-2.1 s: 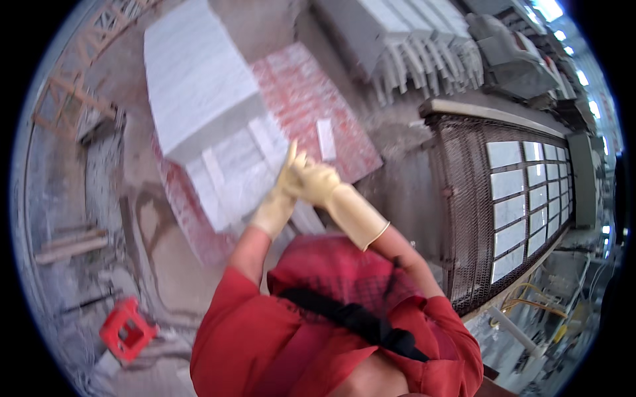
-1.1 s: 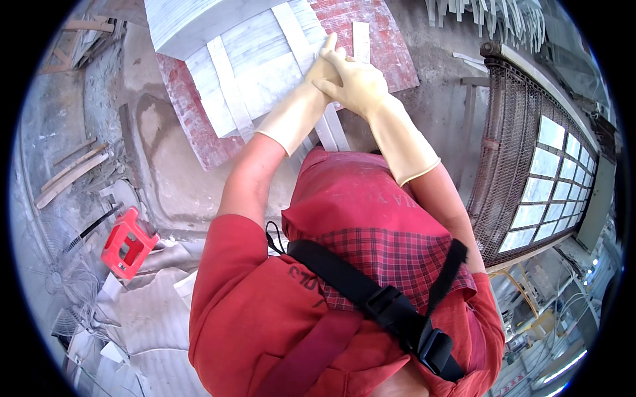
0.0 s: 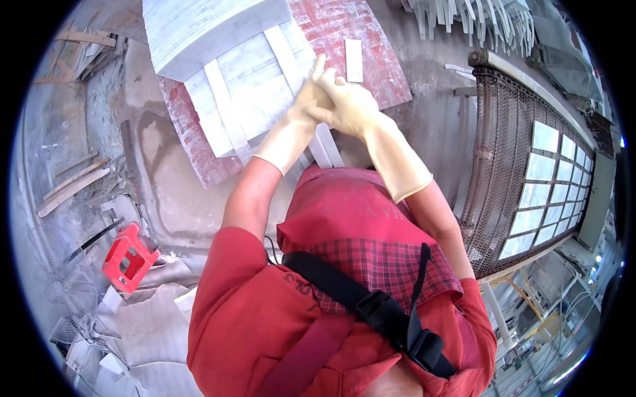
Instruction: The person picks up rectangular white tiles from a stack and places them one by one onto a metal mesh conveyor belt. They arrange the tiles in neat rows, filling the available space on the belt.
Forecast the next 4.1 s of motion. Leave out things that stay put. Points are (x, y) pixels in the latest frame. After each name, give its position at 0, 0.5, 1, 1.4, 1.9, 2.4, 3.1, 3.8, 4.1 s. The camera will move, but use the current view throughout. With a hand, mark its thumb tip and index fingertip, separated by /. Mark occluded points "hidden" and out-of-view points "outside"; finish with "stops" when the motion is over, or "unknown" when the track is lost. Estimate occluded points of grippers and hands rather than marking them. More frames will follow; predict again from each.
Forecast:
left hand: (341, 92)/(345, 82) (346, 85)/(350, 68) (344, 84)/(347, 71) (344, 87)/(348, 74) (341, 93)/(345, 82) (345, 95)/(347, 87) (344, 95)/(344, 89) (339, 74)/(339, 60) (245, 29)/(227, 9)
right hand: (309, 110)/(318, 78) (307, 107)/(316, 67) (299, 107)/(312, 66) (297, 102)/(320, 61) (296, 96)/(316, 64) (297, 110)/(315, 71) (301, 114)/(317, 75) (398, 120)/(395, 116) (431, 170)/(429, 168)

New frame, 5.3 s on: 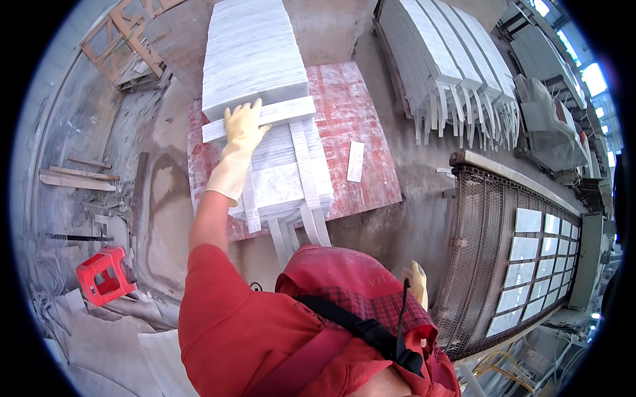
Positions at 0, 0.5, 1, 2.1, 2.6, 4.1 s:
white marble tile: (260, 119) (257, 120) (265, 122) (389, 222) (459, 257) (467, 271)
left hand: (267, 128)/(257, 100) (221, 143)/(195, 118) (221, 133)/(214, 126) (322, 232)/(325, 212) (416, 260)/(420, 253) (433, 238)/(430, 254)
right hand: (415, 261)/(413, 263) (395, 191)/(394, 186) (318, 123)/(321, 97) (428, 225)/(428, 209) (498, 248)/(489, 252) (454, 280)/(444, 280)

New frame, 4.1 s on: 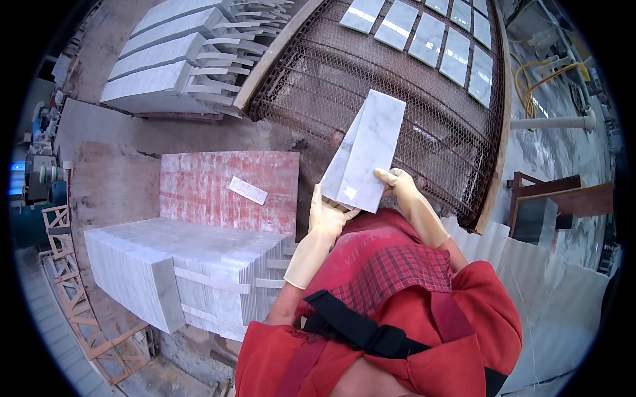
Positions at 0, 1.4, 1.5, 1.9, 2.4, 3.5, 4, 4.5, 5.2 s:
white marble tile: (373, 150) (317, 80) (317, 79) (311, 74) stops
white marble tile: (338, 169) (366, 159) (366, 157) (371, 147) (376, 146) (455, 150) (461, 145) stops
white marble tile: hidden hidden hidden hidden (343, 151) (360, 141) (374, 144) (418, 128) (430, 124)
white marble tile: hidden hidden hidden hidden hidden hidden (342, 149) (357, 139) (366, 136)
left hand: (314, 185)/(337, 183) (323, 179)/(341, 178) (323, 177)/(341, 176) (327, 178)/(342, 174) (335, 184)/(344, 180) (316, 175)/(335, 169) (335, 179)/(342, 174) (333, 196)/(335, 185) (326, 169)/(344, 167)
right hand: (376, 168)/(373, 177) (317, 86)/(316, 89) (318, 87)/(318, 91) (383, 135)/(389, 147) (387, 161)/(380, 165) (472, 158)/(474, 158) (383, 156)/(375, 156) (430, 138)/(424, 142) (440, 134)/(435, 136)

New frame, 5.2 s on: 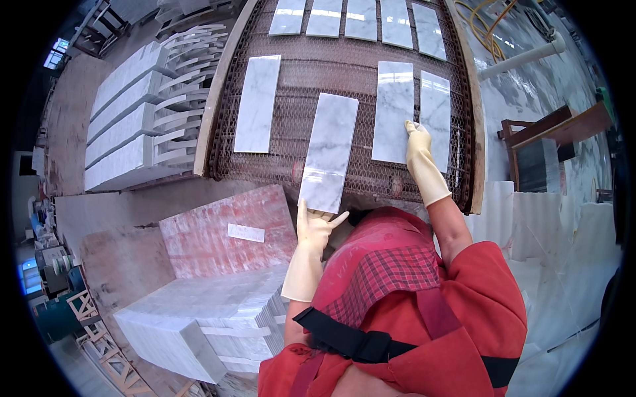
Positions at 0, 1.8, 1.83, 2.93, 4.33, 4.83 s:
white marble tile: (394, 112) (393, 91) stops
white marble tile: (329, 152) (355, 105) (354, 102) (351, 94) (346, 87) (346, 87)
left hand: (300, 201)/(318, 191) (297, 138)/(307, 130) (296, 139)/(306, 129) (301, 142)/(307, 133) (280, 189)/(303, 196) (245, 256)/(271, 258)
right hand: (407, 119)/(403, 123) (365, 115)/(360, 119) (364, 112)/(359, 116) (366, 109)/(368, 109) (342, 142)/(335, 135) (332, 145)/(334, 125)

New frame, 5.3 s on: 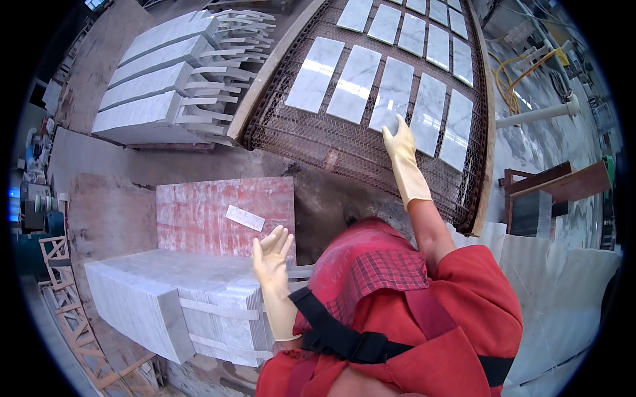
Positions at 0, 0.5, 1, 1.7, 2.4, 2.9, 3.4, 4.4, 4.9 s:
white marble tile: (392, 95) (391, 97) (391, 93) (397, 89) (397, 73) stops
white marble tile: hidden hidden hidden hidden (180, 325) (182, 319) (190, 324) (245, 298) (362, 195)
small stack of white marble tiles: hidden hidden hidden hidden (174, 324) (174, 322) (181, 326) (229, 295) (350, 188)
left hand: (252, 241)/(273, 237) (258, 227)/(278, 219) (273, 227)/(286, 216) (265, 272)/(273, 257) (177, 361)/(181, 361) (170, 354)/(177, 354) (175, 359)/(177, 354) (207, 347)/(212, 347) (307, 227)/(322, 227)
right hand: (384, 127)/(399, 115) (383, 127)/(394, 115) (365, 126)/(367, 113) (365, 125)/(372, 120) (169, 299)/(163, 284) (151, 295)/(155, 282) (172, 307)/(170, 291) (217, 239)/(232, 239) (361, 122)/(366, 135)

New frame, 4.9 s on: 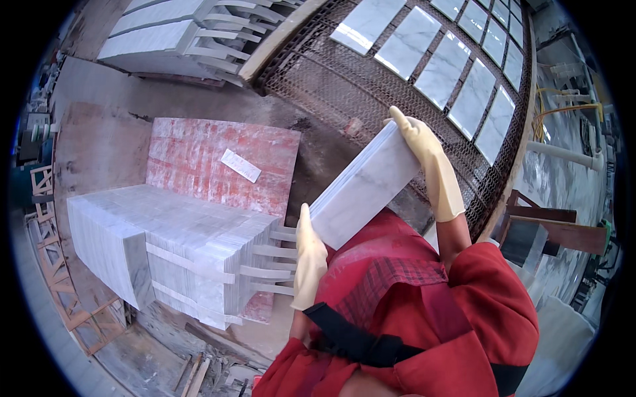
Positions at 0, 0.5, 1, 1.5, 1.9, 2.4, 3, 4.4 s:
white marble tile: (366, 185) (377, 171) (381, 168) (393, 175) (424, 192) (445, 209) (444, 208) (452, 207)
white marble tile: hidden hidden hidden (353, 168) (376, 162) (375, 160) (376, 157) (380, 155)
small stack of white marble tiles: (356, 175) (371, 169) (376, 168) (350, 167) (371, 161) (371, 158) (370, 156) (376, 154)
left hand: (300, 204)/(315, 205) (316, 191)/(333, 193) (330, 189)/(349, 186) (335, 199)/(342, 192) (326, 190)/(342, 185) (321, 187)/(341, 183) (321, 184)/(342, 181) (328, 181)/(347, 178)
right hand: (389, 111)/(389, 124) (420, 93)/(412, 95) (397, 188)/(392, 201) (396, 201)/(384, 203) (433, 216)/(422, 214) (446, 230)/(438, 227) (447, 229)/(437, 225) (454, 229)/(446, 227)

